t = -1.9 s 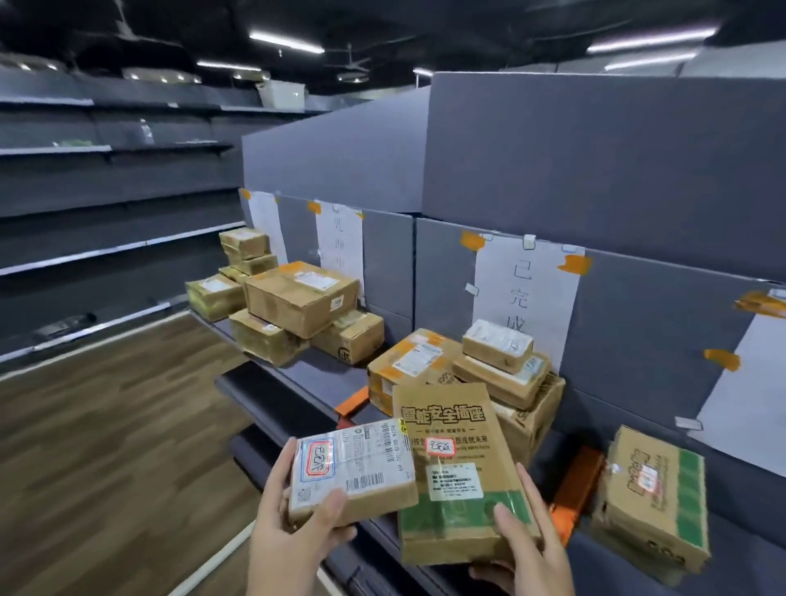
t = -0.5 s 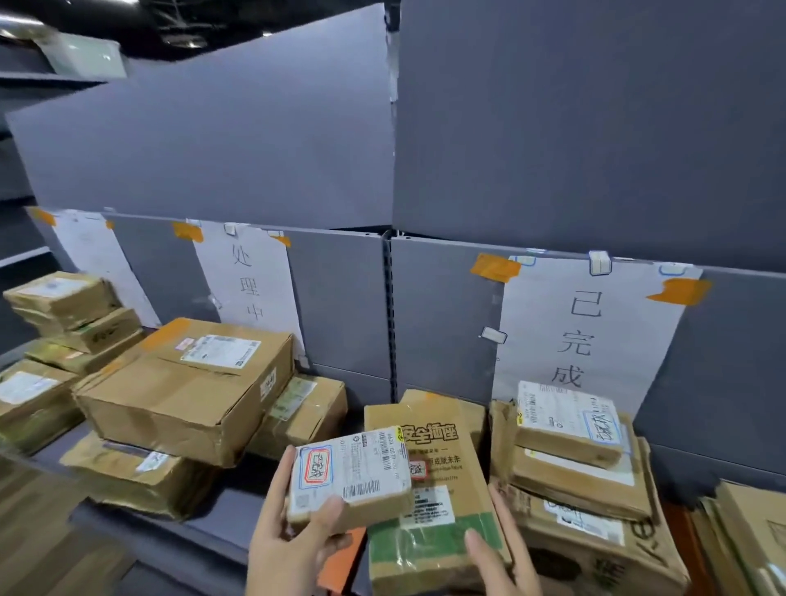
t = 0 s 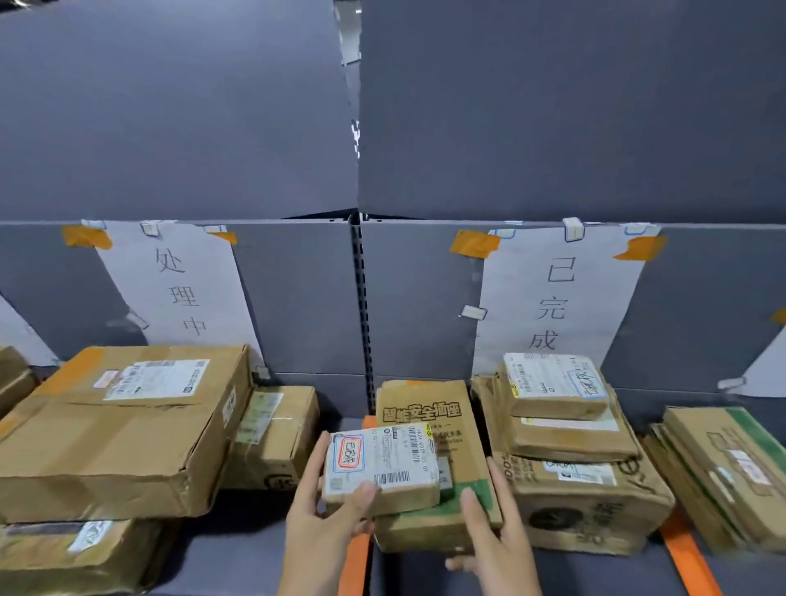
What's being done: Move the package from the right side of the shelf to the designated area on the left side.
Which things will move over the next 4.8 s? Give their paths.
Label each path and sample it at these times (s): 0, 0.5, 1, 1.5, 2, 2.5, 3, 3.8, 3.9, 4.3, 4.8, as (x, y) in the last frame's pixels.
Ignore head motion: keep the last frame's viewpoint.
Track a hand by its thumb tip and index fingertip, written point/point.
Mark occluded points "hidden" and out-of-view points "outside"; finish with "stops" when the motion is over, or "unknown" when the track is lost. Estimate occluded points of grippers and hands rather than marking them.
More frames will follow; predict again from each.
small cardboard box with white label: (381, 468) (399, 440) (419, 396) (429, 367) (427, 369) (427, 369) (427, 369) hidden hidden hidden hidden
flat printed cardboard box with green stripe: (436, 467) (434, 463) (436, 443) (436, 437) (431, 441) (431, 441) (431, 441) hidden hidden hidden hidden
left hand: (381, 497)/(332, 431) (393, 462)/(357, 405) (410, 408)/(378, 367) (422, 376)/(392, 339) (406, 379)/(377, 348) (399, 443)/(403, 411) (568, 582)/(574, 528) outside outside outside outside
right hand: (454, 493)/(482, 452) (436, 507)/(486, 452) (446, 483)/(493, 438) (452, 473)/(485, 432) (455, 472)/(488, 433) (478, 521)/(503, 474) outside unknown

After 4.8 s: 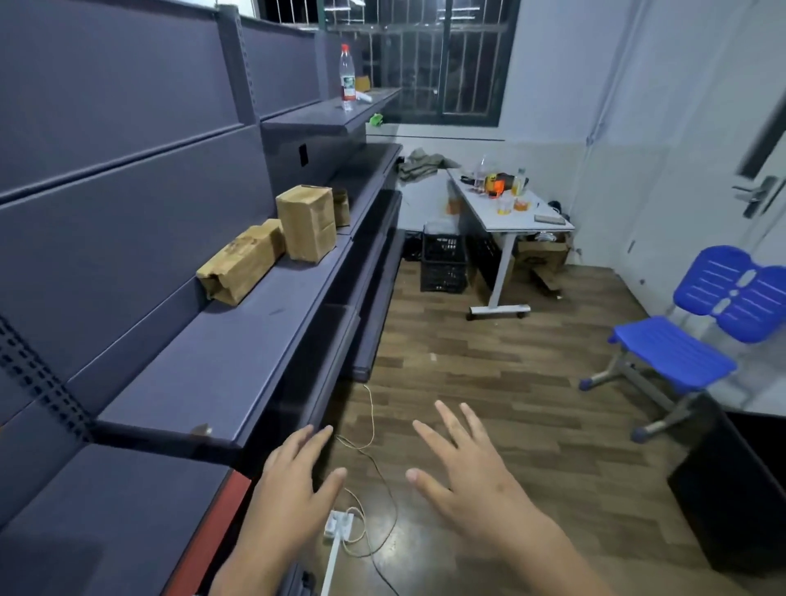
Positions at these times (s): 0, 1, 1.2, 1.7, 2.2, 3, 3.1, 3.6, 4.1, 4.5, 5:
large taped cardboard box with shipping label: (307, 222) (307, 222) (307, 222) (307, 222) (307, 222) (307, 222) (307, 222) (307, 222) (306, 221) (313, 224) (321, 235)
left hand: (341, 460)/(327, 417) (401, 310)/(388, 290) (417, 290)/(403, 271) (414, 266)/(400, 252) (373, 236)/(361, 227) (339, 213)/(324, 209) (338, 211)/(323, 207) (324, 219)/(312, 219) (321, 228)/(308, 230) (318, 244)/(309, 244) (317, 242)/(306, 244)
right hand: (405, 466)/(416, 414) (447, 307)/(443, 287) (457, 286)/(452, 269) (450, 259)/(443, 246) (409, 226)/(400, 218) (360, 200)/(347, 193) (357, 197)/(343, 190) (332, 191)/(321, 186) (312, 201)/(312, 203) (320, 209)/(321, 203) (343, 215)/(334, 199)

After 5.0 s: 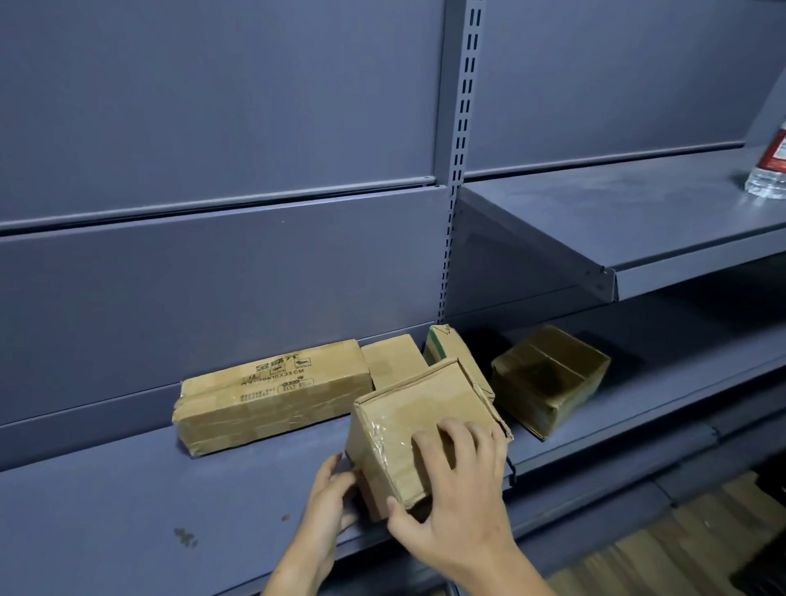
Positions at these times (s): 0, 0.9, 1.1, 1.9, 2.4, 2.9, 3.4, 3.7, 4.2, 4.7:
large taped cardboard box with shipping label: (427, 436) (378, 471) (371, 472) (365, 465) (365, 463) (367, 467) (331, 507) (268, 584) outside outside
left hand: (354, 473)/(350, 452) (333, 518)/(293, 481) (335, 524)/(279, 472) (333, 534)/(274, 467) (369, 534)/(291, 478) (381, 554)/(301, 510) outside outside outside unknown
right hand: (389, 506)/(416, 442) (419, 519)/(435, 463) (413, 504)/(432, 448) (404, 509)/(414, 472) (417, 486)/(421, 449) (436, 487)/(436, 454) (416, 512)/(406, 473) (364, 581)/(355, 534) outside outside

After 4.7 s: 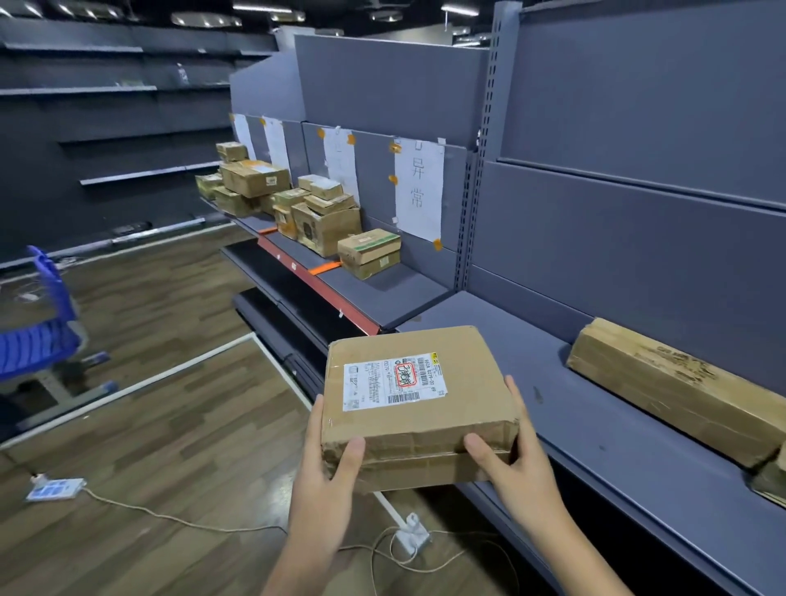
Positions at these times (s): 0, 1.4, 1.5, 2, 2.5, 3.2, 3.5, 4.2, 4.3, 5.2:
large taped cardboard box with shipping label: (418, 406) (323, 285) (312, 281) (241, 246) (211, 230) (229, 183) (243, 167) (272, 168) (273, 168) (273, 158)
left hand: (356, 436)/(320, 395) (290, 311)/(266, 290) (278, 307)/(255, 285) (211, 264)/(191, 242) (184, 239)/(171, 227) (208, 189)/(199, 178) (224, 170)/(220, 163) (260, 177)/(262, 164) (261, 176)/(263, 161) (260, 166)/(260, 142)
right hand: (460, 431)/(510, 371) (366, 282)/(370, 264) (352, 276)/(357, 259) (271, 241)/(288, 232) (238, 223)/(256, 218) (245, 180)/(263, 179) (258, 168)/(270, 161) (275, 176)/(287, 162) (278, 178)/(287, 163) (274, 174)/(283, 174)

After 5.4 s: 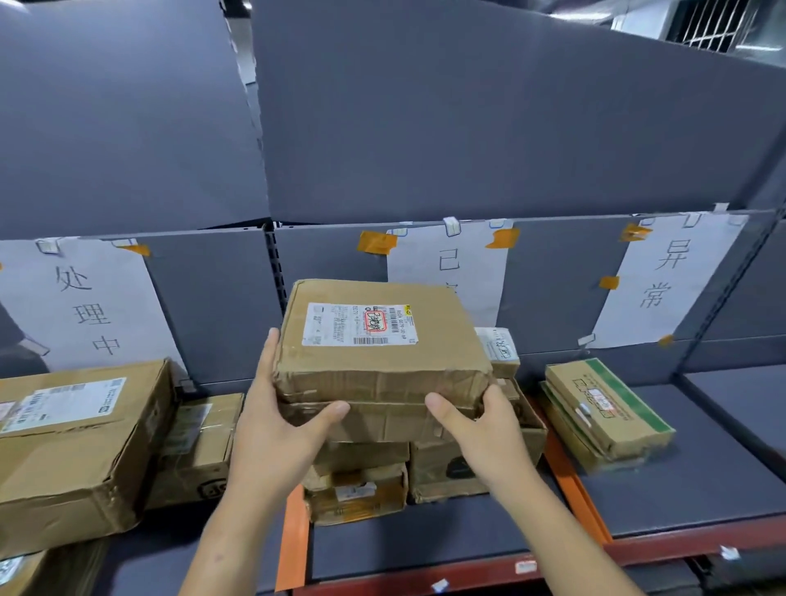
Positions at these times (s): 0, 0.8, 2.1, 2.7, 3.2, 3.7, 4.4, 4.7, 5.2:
small cardboard box with white label: (358, 355) (358, 355) (358, 355) (351, 348) (348, 354) (354, 335) (503, 337) (482, 337) (477, 331)
large taped cardboard box with shipping label: (381, 358) (366, 339) (296, 429) (286, 430) (277, 433) (276, 433) (322, 398) (333, 386) (345, 375)
left hand: (344, 406)/(271, 326) (348, 378)/(281, 325) (270, 505)/(200, 448) (256, 501)/(181, 440) (243, 505)/(168, 445) (240, 507)/(170, 447) (300, 455)/(249, 396) (316, 435)/(258, 377) (323, 417)/(268, 364)
right hand: (428, 401)/(445, 390) (406, 361)/(426, 345) (403, 391)/(386, 371) (381, 349)/(374, 325) (361, 371)/(364, 341) (363, 355)/(383, 312) (520, 362)/(526, 319) (503, 359)/(508, 315) (491, 343)/(510, 312)

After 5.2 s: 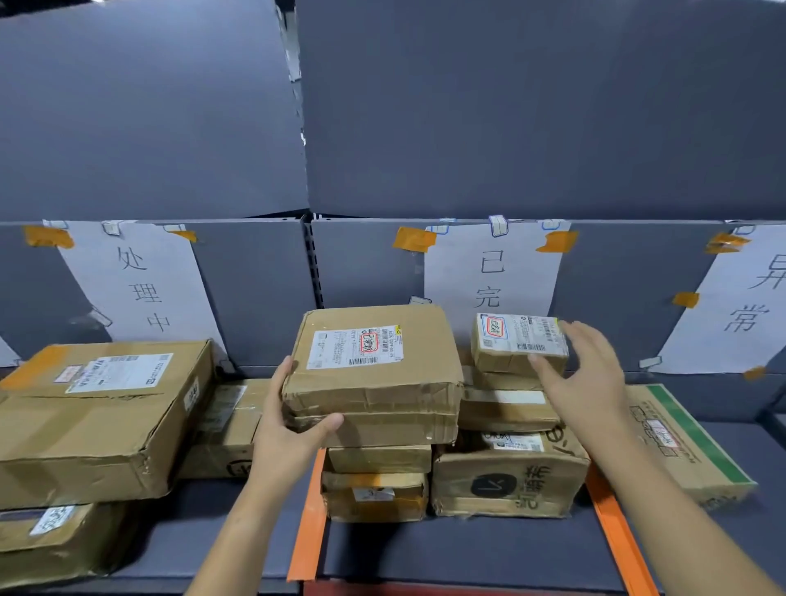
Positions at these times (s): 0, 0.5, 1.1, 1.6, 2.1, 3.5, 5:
left hand: (343, 417)/(293, 357) (345, 407)/(304, 355) (309, 425)/(306, 386) (467, 534)/(446, 470) outside outside outside
right hand: (533, 358)/(559, 325) (428, 398)/(444, 366) (442, 410)/(458, 387) (616, 548)/(607, 478) outside outside outside

